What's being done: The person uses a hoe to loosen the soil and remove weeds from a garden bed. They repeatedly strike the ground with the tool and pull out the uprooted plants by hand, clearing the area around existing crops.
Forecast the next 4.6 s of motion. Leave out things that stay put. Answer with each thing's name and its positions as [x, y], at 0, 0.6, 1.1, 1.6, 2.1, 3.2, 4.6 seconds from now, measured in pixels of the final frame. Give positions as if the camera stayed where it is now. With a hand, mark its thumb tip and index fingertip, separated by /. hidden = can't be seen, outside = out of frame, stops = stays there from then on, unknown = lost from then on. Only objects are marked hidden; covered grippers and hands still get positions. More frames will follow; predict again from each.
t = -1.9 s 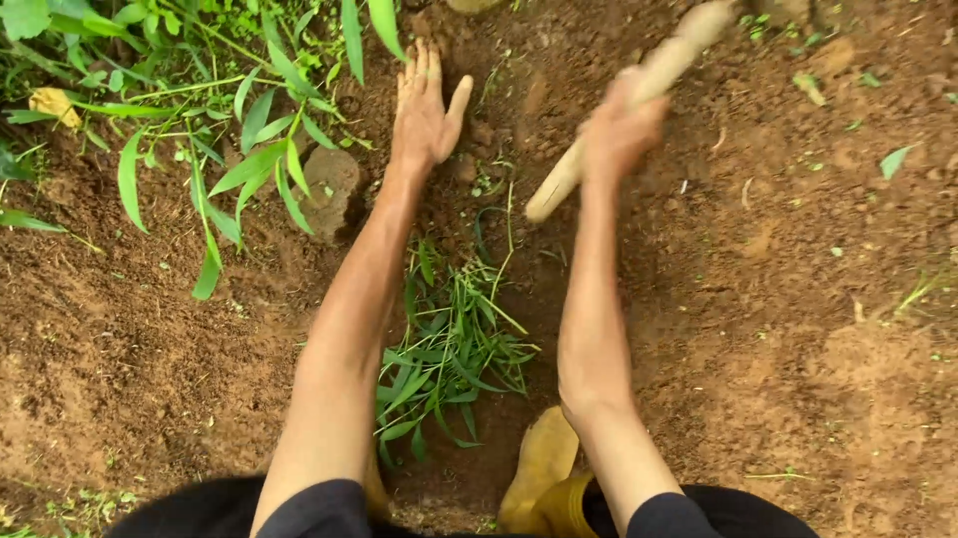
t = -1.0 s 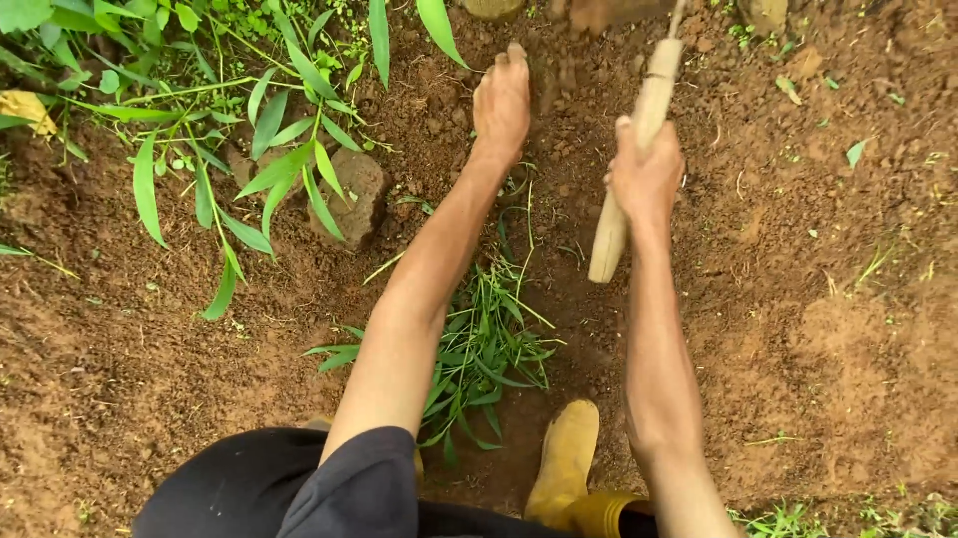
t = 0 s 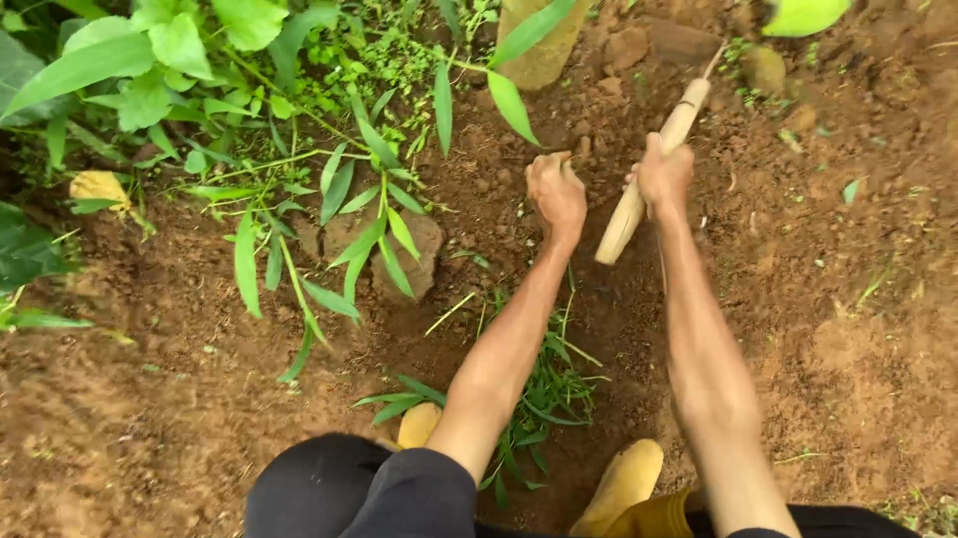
hand hoe with wooden handle: [677, 126] [784, 159] [783, 164] [738, 146] [728, 167] [805, 153] [829, 196]
left hand: [566, 166]/[571, 157] [564, 180]/[574, 180] [530, 187]/[542, 170] [561, 185]/[525, 182] [570, 185]/[532, 181] [571, 179]/[539, 197] [572, 183]/[536, 190]
right hand: [653, 138]/[652, 152] [738, 174]/[732, 173] [734, 171]/[730, 172] [712, 159]/[714, 162] [695, 183]/[704, 190] [776, 161]/[774, 165] [771, 196]/[780, 200]

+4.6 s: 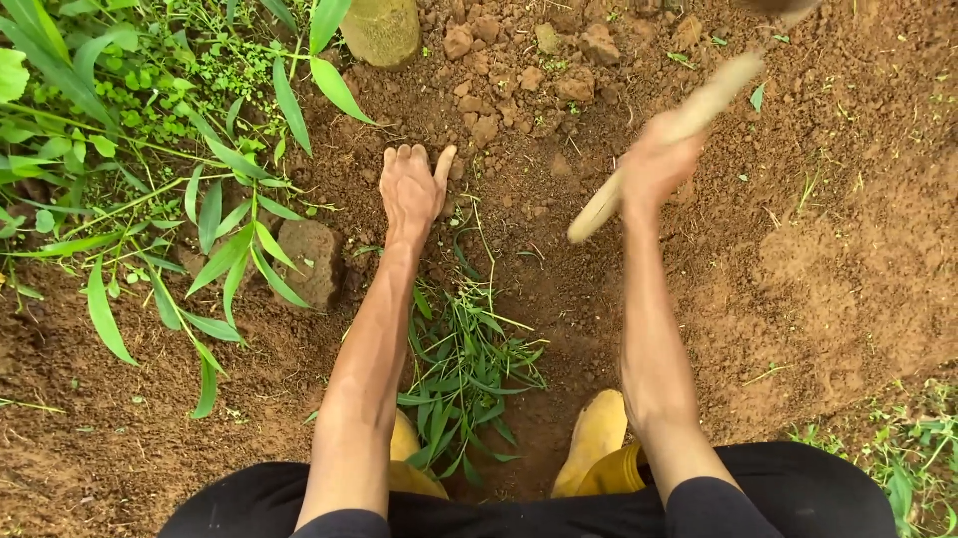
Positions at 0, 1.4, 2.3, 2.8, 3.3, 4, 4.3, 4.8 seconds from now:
hand hoe with wooden handle: [700, 108] [597, 109] [636, 171] [551, 109] [640, 120] [626, 124] [664, 131] [588, 188]
left hand: [456, 152]/[425, 168] [443, 145]/[417, 139] [421, 135]/[397, 121] [435, 145]/[408, 131] [439, 148]/[412, 136] [439, 148]/[411, 136] [442, 145]/[414, 133] [539, 131]/[517, 104]
right hand: [646, 121]/[658, 123] [565, 146]/[579, 140] [632, 179]/[633, 204] [533, 118]/[540, 139] [621, 130]/[626, 140] [622, 133]/[617, 131] [630, 139]/[636, 138] [568, 198]/[577, 202]

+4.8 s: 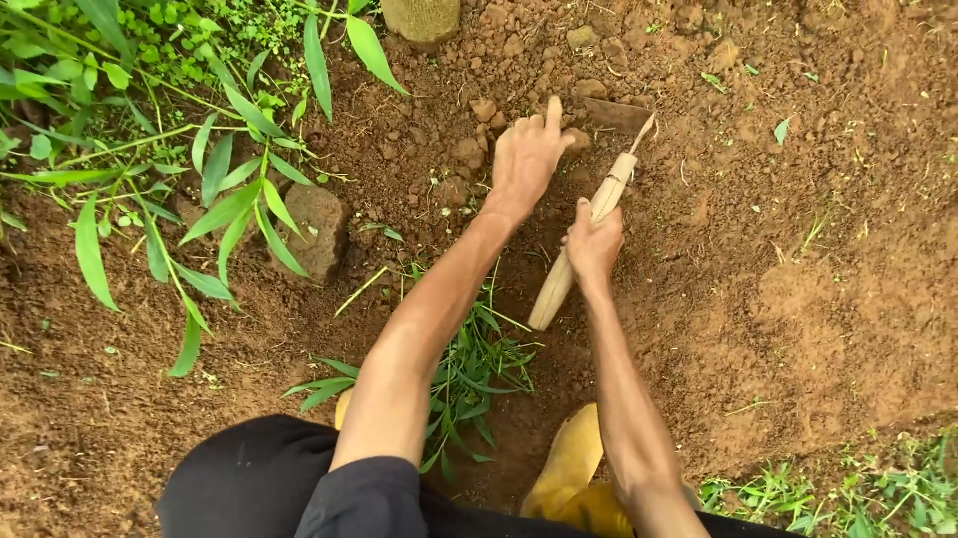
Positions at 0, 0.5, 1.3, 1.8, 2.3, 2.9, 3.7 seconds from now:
hand hoe with wooden handle: [606, 196] [625, 186] [551, 122] [607, 135] [575, 167] [574, 141] [688, 110]
bunch of pulled green weeds: [472, 374] [472, 374] [472, 374] [472, 374] [463, 406] [459, 388] [459, 388]
left hand: [565, 131]/[546, 101] [532, 125]/[529, 133] [401, 129]/[420, 152] [507, 265]/[508, 224] [524, 278]/[514, 283] [443, 53]/[382, 35] [404, 57]/[358, 59]
right hand: [585, 203]/[593, 208] [602, 197]/[603, 201] [532, 136]/[533, 144] [582, 141]/[578, 149] [557, 174]/[555, 187] [563, 148]/[557, 168] [662, 107]/[644, 117]

